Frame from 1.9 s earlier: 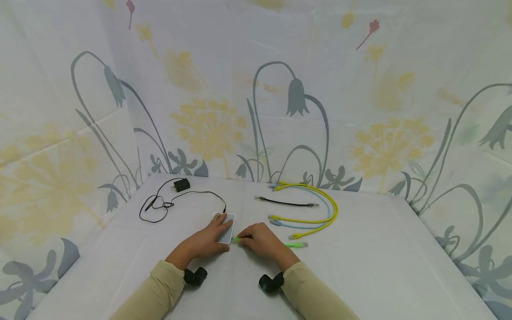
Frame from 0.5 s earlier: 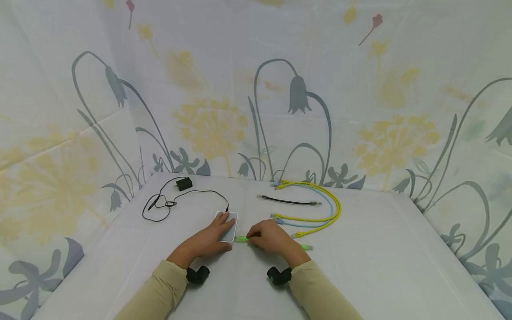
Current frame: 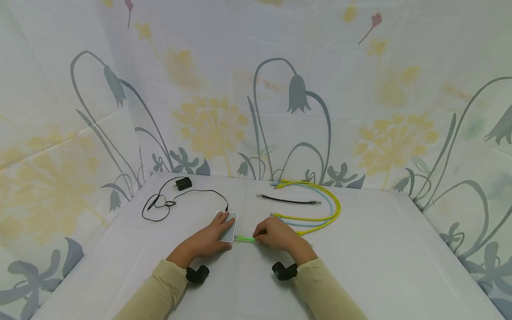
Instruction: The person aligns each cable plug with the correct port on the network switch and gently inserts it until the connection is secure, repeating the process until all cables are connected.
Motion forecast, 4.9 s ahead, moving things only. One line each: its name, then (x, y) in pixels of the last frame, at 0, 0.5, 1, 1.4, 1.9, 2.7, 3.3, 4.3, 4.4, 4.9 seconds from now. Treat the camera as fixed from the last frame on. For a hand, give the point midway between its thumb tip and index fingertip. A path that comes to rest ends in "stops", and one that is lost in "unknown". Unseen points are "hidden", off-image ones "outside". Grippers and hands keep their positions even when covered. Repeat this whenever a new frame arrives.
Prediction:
right hand: (257, 237) (259, 231) (262, 220) (265, 214) (270, 207) (274, 202) stops

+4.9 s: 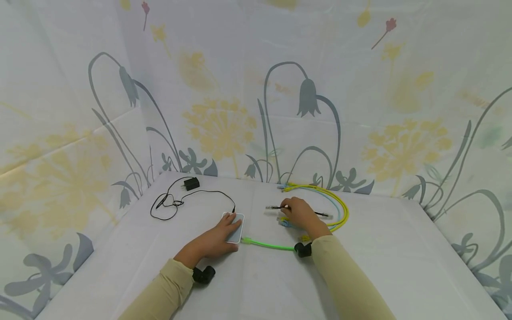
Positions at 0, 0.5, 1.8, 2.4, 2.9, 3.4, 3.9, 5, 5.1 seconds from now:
short black network cable: (299, 210) (300, 208) (299, 231) (294, 236) (290, 239) (287, 239) stops
right hand: (283, 208) (282, 209) (275, 225) (269, 231) (264, 233) (261, 234) stops

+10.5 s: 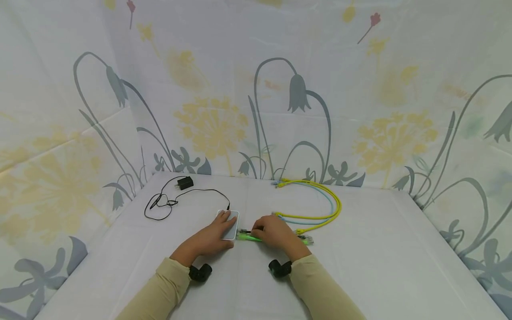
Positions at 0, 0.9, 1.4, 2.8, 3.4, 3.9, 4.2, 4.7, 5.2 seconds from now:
right hand: (254, 232) (264, 227) (271, 223) (284, 212) (285, 213) (285, 216) (286, 214) (285, 208) (281, 206)

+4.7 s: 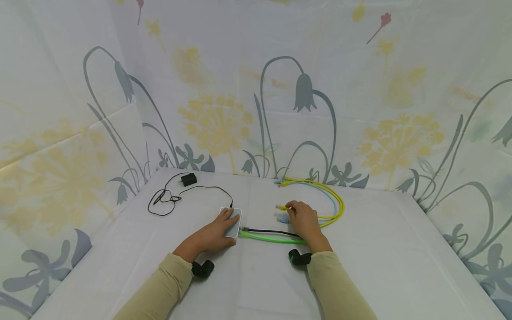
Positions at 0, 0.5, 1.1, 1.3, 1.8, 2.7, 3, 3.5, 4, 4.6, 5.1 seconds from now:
yellow network cable: (340, 207) (339, 205) (338, 204) (337, 204) (334, 204) (332, 206) (331, 206) (330, 207) (328, 208) stops
right hand: (288, 208) (284, 205) (280, 205) (278, 205) (275, 207) (267, 212) (266, 214) (263, 216) (260, 218) (256, 221) (256, 223)

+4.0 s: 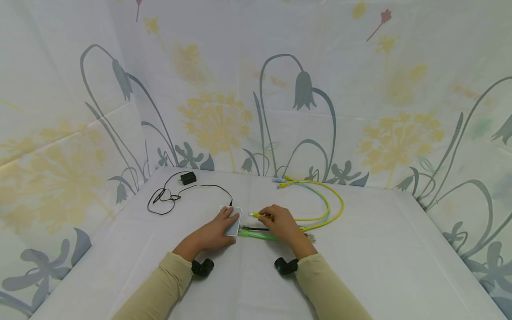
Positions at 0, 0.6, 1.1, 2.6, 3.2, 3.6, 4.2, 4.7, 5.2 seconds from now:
right hand: (260, 217) (256, 220) (256, 222) (252, 224) stops

